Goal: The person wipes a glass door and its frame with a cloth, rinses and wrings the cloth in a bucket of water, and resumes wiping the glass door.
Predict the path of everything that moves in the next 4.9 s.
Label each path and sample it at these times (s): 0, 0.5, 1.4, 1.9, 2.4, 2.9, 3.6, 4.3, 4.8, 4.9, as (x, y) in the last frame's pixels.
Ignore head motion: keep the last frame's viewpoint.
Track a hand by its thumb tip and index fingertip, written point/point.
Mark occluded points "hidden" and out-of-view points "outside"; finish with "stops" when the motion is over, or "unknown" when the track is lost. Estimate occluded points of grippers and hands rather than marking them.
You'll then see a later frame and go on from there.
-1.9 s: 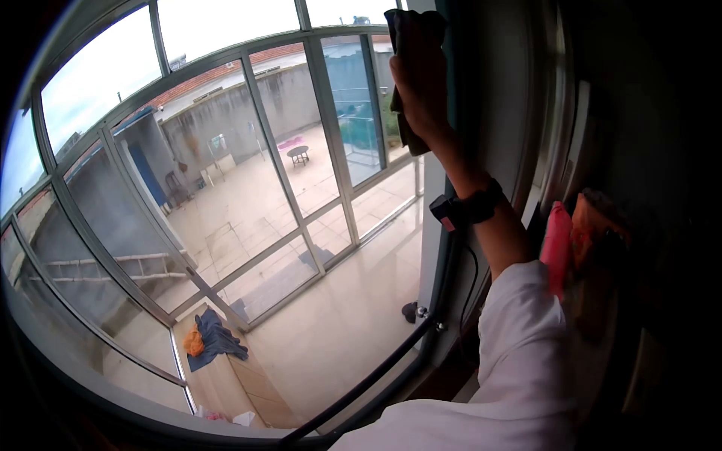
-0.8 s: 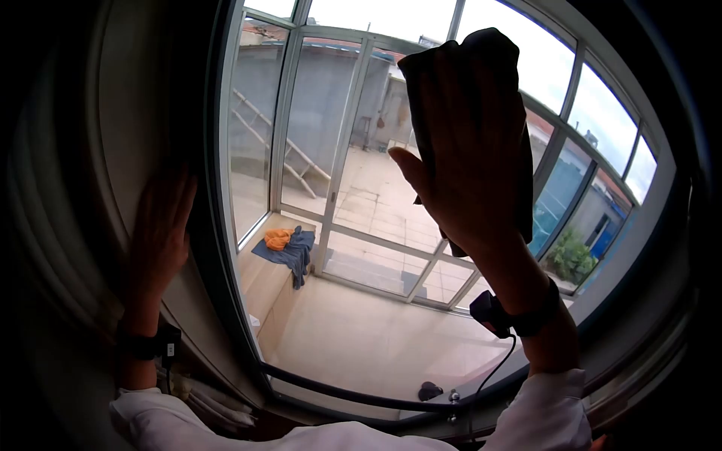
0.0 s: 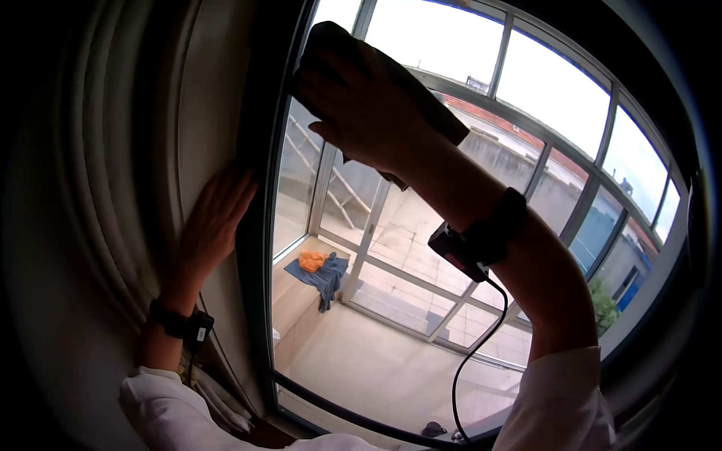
olive green cloth: (372, 96) (336, 200) (353, 113) (361, 60) (589, 255) (333, 148) (461, 282) (339, 274) (489, 302) (489, 299)
left hand: (229, 213)/(254, 181) (337, 217)/(310, 161) (388, 129)/(370, 64) (388, 60)/(396, 14) (573, 302)/(606, 287) (354, 145)/(345, 95) (474, 334)/(496, 294) (363, 285)/(336, 243) (503, 361)/(519, 319) (497, 352)/(514, 313)
right hand: (313, 128)/(297, 86) (314, 183)/(292, 171) (514, 407)/(511, 403) (507, 411)/(504, 406) (490, 397)/(486, 396) (482, 413)/(479, 408) (469, 398)/(463, 394) (466, 407)/(461, 402) (495, 399)/(505, 384) (489, 394)/(513, 367)

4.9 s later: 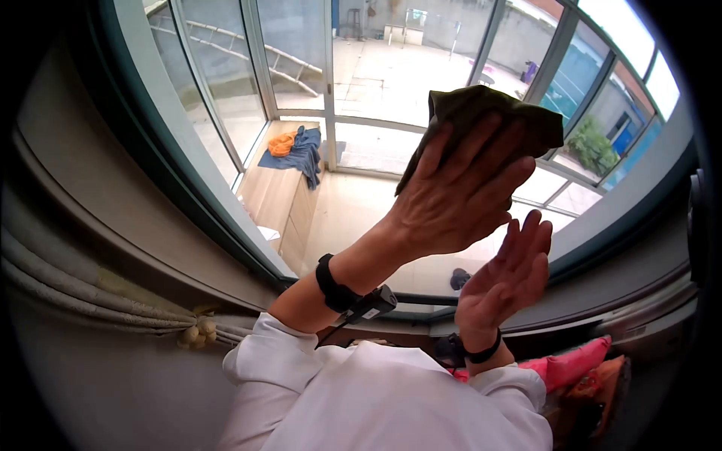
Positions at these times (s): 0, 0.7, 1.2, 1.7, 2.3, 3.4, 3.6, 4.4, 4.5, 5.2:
olive green cloth: (479, 135) (601, 209) (353, 172) (613, 218) (513, 230) (630, 238) (599, 257) (583, 261) (580, 263) (550, 284)
left hand: (510, 220)/(528, 158) (146, 187)/(114, 172) (168, 174)/(135, 160) (175, 167)/(145, 150) (168, 169)/(141, 156) (189, 168)/(158, 147) (183, 167)/(150, 155) (212, 172)/(176, 152) (206, 172)/(172, 156) (211, 207)/(171, 194)
right hand: (510, 295)/(541, 252) (585, 205)/(613, 188) (330, 201)/(304, 170) (580, 221)/(603, 204) (477, 239)/(486, 226) (637, 227)/(648, 219) (596, 256)/(608, 251) (605, 254)/(617, 249) (605, 253)/(616, 248) (589, 260)/(600, 259)

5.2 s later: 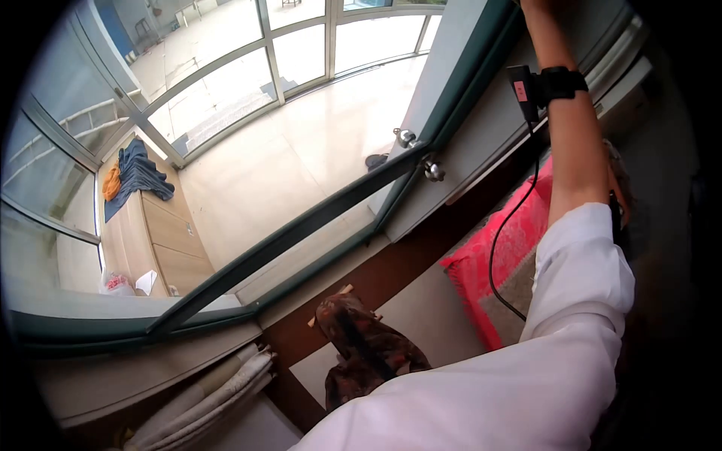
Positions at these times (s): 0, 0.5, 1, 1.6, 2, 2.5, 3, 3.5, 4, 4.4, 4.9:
olive green cloth: (513, 11) (495, 59) (422, 167) (366, 258) (332, 269) (397, 198) outside hidden hidden hidden hidden

